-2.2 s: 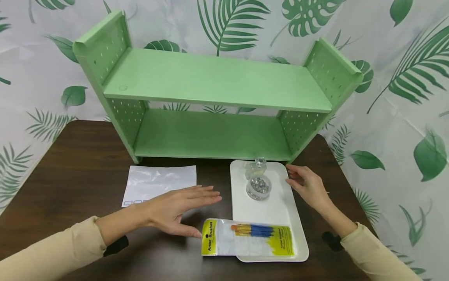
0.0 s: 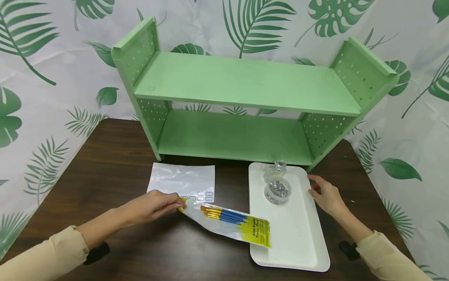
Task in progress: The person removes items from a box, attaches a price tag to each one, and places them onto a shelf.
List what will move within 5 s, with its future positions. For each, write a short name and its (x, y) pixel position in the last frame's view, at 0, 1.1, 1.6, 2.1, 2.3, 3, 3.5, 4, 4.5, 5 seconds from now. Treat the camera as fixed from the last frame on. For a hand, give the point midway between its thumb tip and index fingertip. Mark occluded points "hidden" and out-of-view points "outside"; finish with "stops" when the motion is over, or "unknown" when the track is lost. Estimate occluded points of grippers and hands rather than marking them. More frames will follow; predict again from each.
yellow pack of artist brushes: (224, 222) (198, 224) (194, 224) stops
left hand: (183, 208) (160, 220) (160, 217) (149, 172) (150, 168) (154, 170) (153, 171) (154, 169) (155, 166) (157, 165)
right hand: (311, 183) (310, 184) (310, 184) (313, 181) (313, 171) (227, 172) (215, 174) (216, 174) (218, 172) (222, 171)

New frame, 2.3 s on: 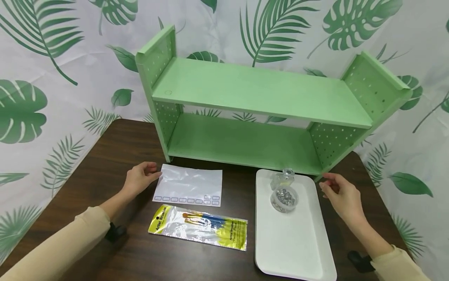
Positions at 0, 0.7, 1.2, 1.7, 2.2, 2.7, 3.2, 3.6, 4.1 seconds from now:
white label sheet: (189, 185) (189, 185) (190, 186) (190, 186) (193, 184) (196, 183) (198, 182) (200, 181) (203, 179)
small blue-bordered price tag: (208, 197) (208, 197) (208, 198) (208, 200) (210, 198) (214, 196) (218, 195) (220, 195) (223, 193)
left hand: (160, 169) (164, 171) (163, 172) (164, 170) (165, 167) (167, 166) (170, 165) (171, 164) (174, 164)
right hand: (322, 180) (235, 176) (223, 178) (224, 179) (226, 176) (230, 175) (234, 175) (236, 174) (240, 174)

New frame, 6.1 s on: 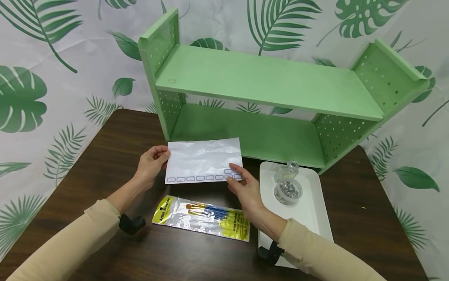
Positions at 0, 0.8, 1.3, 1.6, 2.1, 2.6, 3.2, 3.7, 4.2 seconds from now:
white label sheet: (204, 161) (204, 163) (205, 165) (205, 166) (206, 167) (206, 169) (197, 173) stops
small blue-bordered price tag: (228, 171) (228, 173) (229, 177) (228, 178) (229, 181) (229, 184) (231, 185) (234, 189) (234, 192)
right hand: (231, 172) (231, 174) (229, 176) (229, 180) (231, 182) (232, 184) (237, 186) (240, 189) (239, 192)

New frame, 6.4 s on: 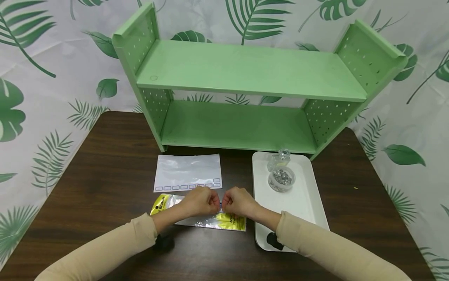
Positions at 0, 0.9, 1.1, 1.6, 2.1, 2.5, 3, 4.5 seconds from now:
left hand: (218, 209) (218, 209) (218, 208) (200, 192) (152, 137) (144, 126) (147, 121) (152, 118)

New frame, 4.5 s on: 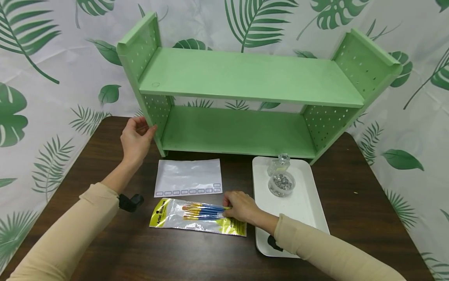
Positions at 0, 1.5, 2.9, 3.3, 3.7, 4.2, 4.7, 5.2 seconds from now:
yellow pack of artist brushes: (199, 216) (200, 217) (215, 196) (222, 178) (223, 149) (223, 103) (214, 84) (210, 82)
small blue-bordered price tag: hidden hidden (240, 197) (251, 179) (257, 153) (257, 110) (243, 88) (236, 83)
right hand: (227, 211) (227, 213) (247, 196) (257, 178) (263, 152) (265, 108) (252, 87) (243, 82)

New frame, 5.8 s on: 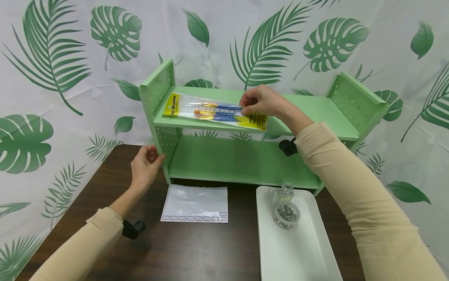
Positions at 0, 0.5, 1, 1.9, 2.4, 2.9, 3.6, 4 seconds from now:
left hand: (162, 152) (163, 152) (163, 152) (163, 152) (163, 152) (163, 152) (162, 152) (160, 166)
right hand: (244, 111) (243, 112) (242, 112) (242, 108) (265, 99) (306, 131) (324, 187) (325, 194)

